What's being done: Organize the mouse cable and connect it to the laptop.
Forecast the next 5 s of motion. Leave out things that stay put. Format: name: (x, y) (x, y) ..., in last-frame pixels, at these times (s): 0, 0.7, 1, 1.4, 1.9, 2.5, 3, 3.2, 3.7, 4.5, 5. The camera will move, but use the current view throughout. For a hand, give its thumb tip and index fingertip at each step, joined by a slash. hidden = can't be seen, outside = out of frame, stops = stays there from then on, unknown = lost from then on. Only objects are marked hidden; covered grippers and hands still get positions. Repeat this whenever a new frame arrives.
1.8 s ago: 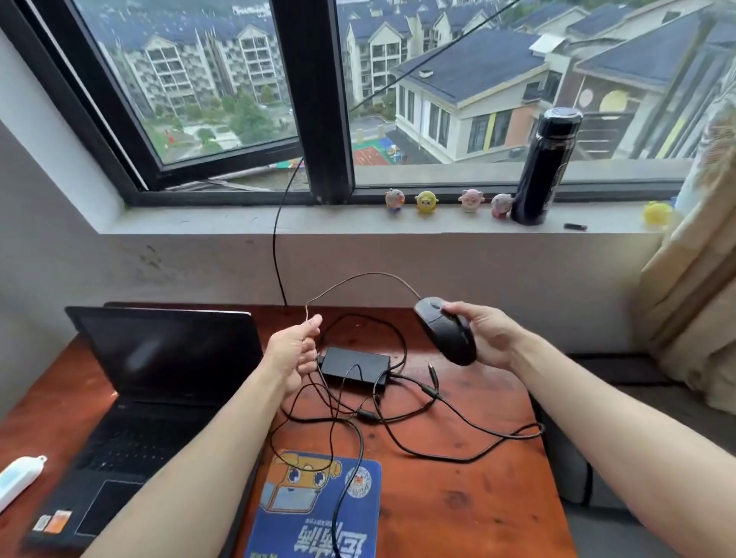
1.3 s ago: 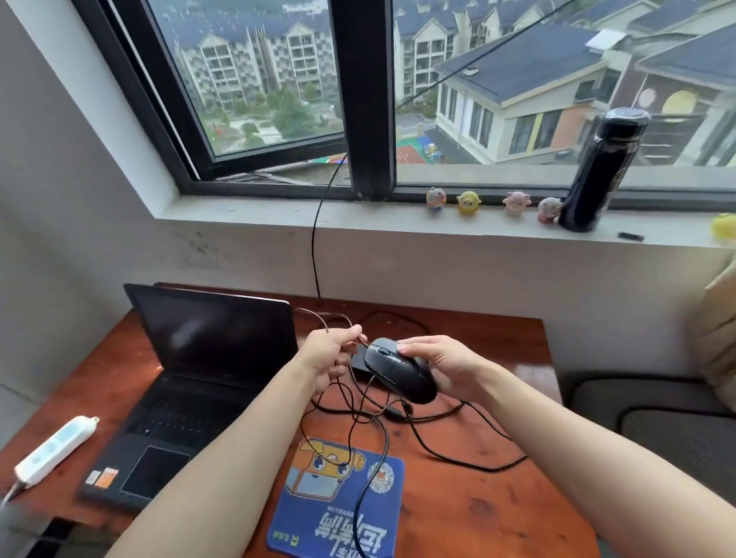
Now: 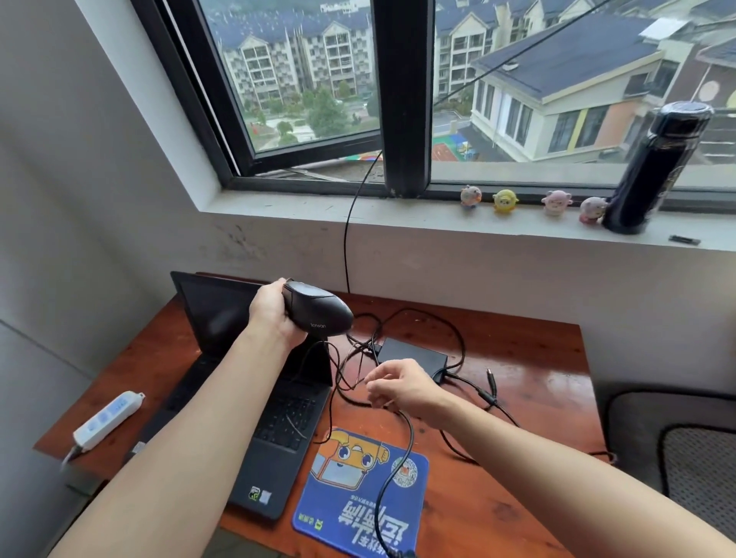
black wired mouse: (317, 309) (267, 323) (281, 323) (325, 351) (294, 372) (322, 426) (345, 408) (329, 407) (317, 413) (320, 395) (212, 407)
left hand: (291, 278)/(307, 279) (244, 300)/(252, 300) (263, 296)/(268, 303) (306, 318)/(307, 327) (273, 342)/(278, 348) (376, 371)/(359, 384) (391, 346)/(386, 359) (365, 338)/(368, 359) (356, 348)/(353, 355) (343, 317)/(351, 325) (224, 316)/(235, 331)
right hand: (367, 390)/(364, 385) (454, 357)/(443, 349) (497, 367)/(489, 375) (453, 433)/(436, 402) (390, 483)/(390, 492) (442, 384)/(442, 385) (435, 337)/(444, 352) (442, 330)/(446, 341) (513, 271)/(512, 286) (403, 402)/(394, 346) (267, 442)/(275, 440)

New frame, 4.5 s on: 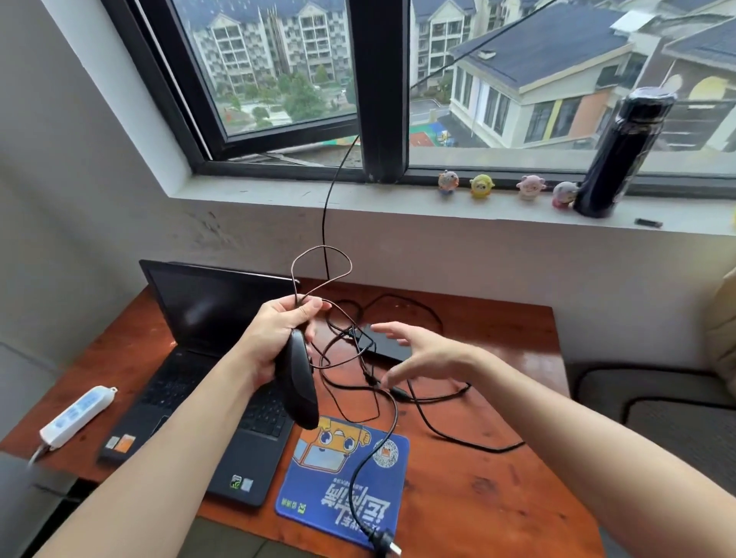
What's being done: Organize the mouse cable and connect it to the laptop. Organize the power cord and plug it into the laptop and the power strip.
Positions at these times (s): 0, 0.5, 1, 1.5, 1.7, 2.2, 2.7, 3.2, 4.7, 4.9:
black wired mouse: (297, 380) (184, 395) (176, 398) (204, 403) stops
black power cord with plug: (391, 398) (391, 398) (391, 398) (391, 398) (391, 398) (391, 398) (391, 398) (406, 270) (361, 292) (364, 289)
left hand: (319, 301)/(328, 309) (194, 303)/(207, 319) (144, 375)/(158, 379) (192, 371)/(189, 384) (192, 365)/(184, 372) (304, 380)/(301, 388) (367, 357)/(358, 361) (367, 259)/(377, 272) (336, 387)/(348, 381) (359, 384)/(366, 375)
right hand: (382, 384)/(372, 330) (245, 431)/(254, 428) (232, 365)/(227, 364) (252, 387)/(258, 394) (274, 380)/(281, 383) (425, 401)/(420, 406) (426, 388)/(424, 400) (524, 344)/(517, 360) (405, 324)/(397, 325) (403, 326)/(397, 324)

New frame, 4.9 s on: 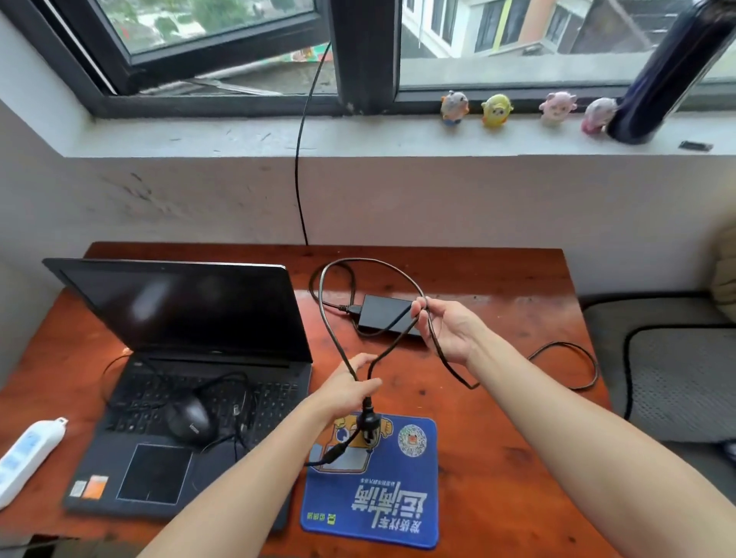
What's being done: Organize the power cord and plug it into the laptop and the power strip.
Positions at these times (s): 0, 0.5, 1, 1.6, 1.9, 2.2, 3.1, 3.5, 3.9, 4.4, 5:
black power adapter brick: (391, 316) (391, 316) (392, 318) (350, 278) (294, 247) (295, 256) hidden hidden hidden (62, 238) hidden
black power cord with plug: (368, 261) (321, 245) (289, 244) (227, 219) (106, 200) (123, 192) (91, 211) outside (19, 228) (21, 281) (47, 324)
left hand: (380, 380)/(385, 364) (284, 275)/(269, 302) (248, 240)/(249, 270) (190, 211)/(183, 227) (55, 192)/(50, 199) (80, 202)/(79, 200) (9, 200)/(23, 199) outside outside (27, 298)/(23, 296) outside
right hand: (423, 302)/(419, 303) (467, 328)/(467, 324) (415, 346)/(422, 310) (361, 309)/(378, 271) (302, 279)/(316, 247) (313, 281)/(321, 245) (147, 242)/(147, 207) (56, 206)/(85, 217) (54, 220)/(70, 225) outside (72, 396)/(84, 394)

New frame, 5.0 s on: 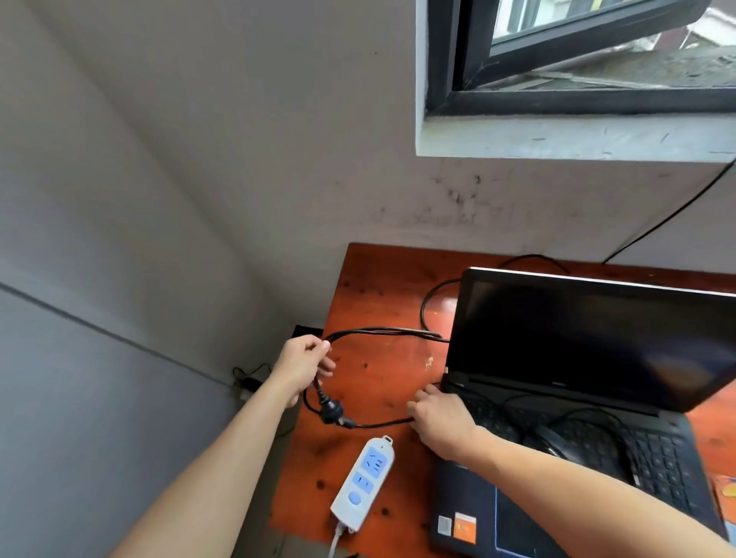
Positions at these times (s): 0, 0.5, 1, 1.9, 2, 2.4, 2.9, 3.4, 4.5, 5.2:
black power cord with plug: (368, 331) (358, 305) (392, 326) (380, 349) (381, 351) (383, 353) (388, 352) (391, 354) (421, 344) (414, 348)
left hand: (324, 343)/(330, 355) (320, 312)/(325, 312) (327, 386)/(336, 381) (343, 370)/(353, 354) (336, 369)/(346, 352) (343, 374)/(349, 364) (390, 415)/(390, 411) (410, 390)/(416, 385) (421, 380)/(421, 375) (423, 379)/(422, 381)
right hand: (414, 416)/(415, 414) (425, 343)/(456, 380) (413, 334)/(402, 332) (396, 405)/(400, 402) (440, 395)/(443, 388) (471, 414)/(467, 412) (480, 417)/(484, 406) (447, 409)/(470, 388) stops

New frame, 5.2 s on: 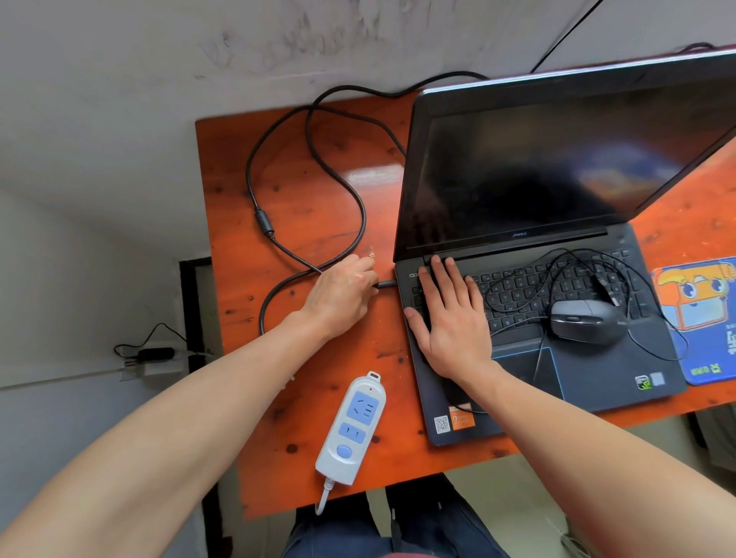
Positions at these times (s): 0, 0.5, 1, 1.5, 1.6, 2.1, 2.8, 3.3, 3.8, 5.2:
black power cord with plug: (348, 250) (360, 238) (290, 270) (258, 289) (253, 287) (206, 308) (249, 295) (318, 260) (279, 284) (251, 308)
white and blue power strip: (352, 430) (352, 430) (352, 430) (352, 430) (352, 432) (291, 435) (278, 447) (296, 433) (301, 421) (301, 422)
left hand: (372, 285)/(370, 286) (367, 283)/(362, 264) (234, 343)/(233, 348) (212, 372)/(225, 389) (198, 363)/(212, 384) (130, 386)/(141, 404) (198, 399)/(203, 412) (334, 453)/(284, 442) (322, 445)/(276, 423) (319, 443)/(281, 440)
right hand: (411, 305)/(427, 269) (413, 307)/(428, 272) (412, 307)/(427, 270) (370, 378)/(382, 356) (349, 414)/(375, 373) (281, 409)/(284, 368) (293, 387)/(287, 368) (315, 349)/(320, 354) (299, 377)/(296, 382) (302, 410)/(303, 394)

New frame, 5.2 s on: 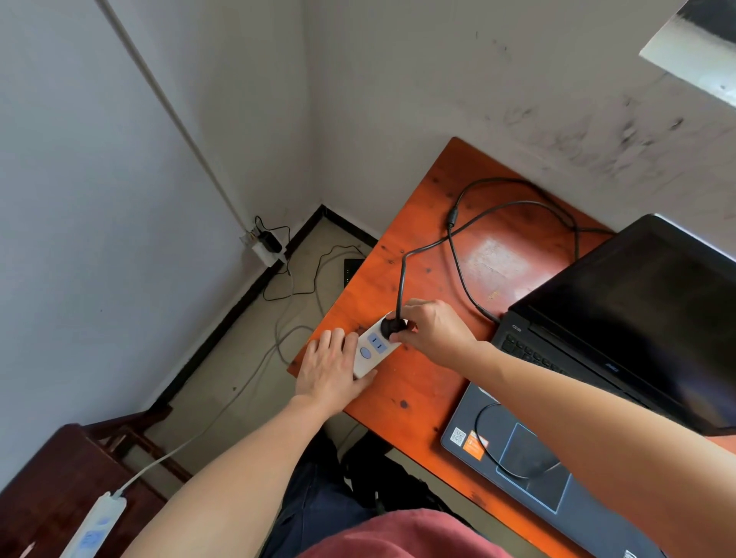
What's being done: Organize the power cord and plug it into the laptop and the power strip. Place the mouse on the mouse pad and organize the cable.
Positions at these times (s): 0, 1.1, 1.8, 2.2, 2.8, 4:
black wired mouse: hidden hidden (604, 470) (607, 461) outside outside
black power cord with plug: (408, 254) (405, 257) (426, 254) stops
left hand: (373, 369)/(348, 347) (374, 375)/(353, 343) (471, 439)/(468, 414) (549, 437)/(545, 412) (582, 392)/(585, 407) outside
right hand: (395, 334)/(401, 327) (391, 336)/(394, 320) (593, 490)/(600, 460) (615, 496)/(635, 453) outside outside

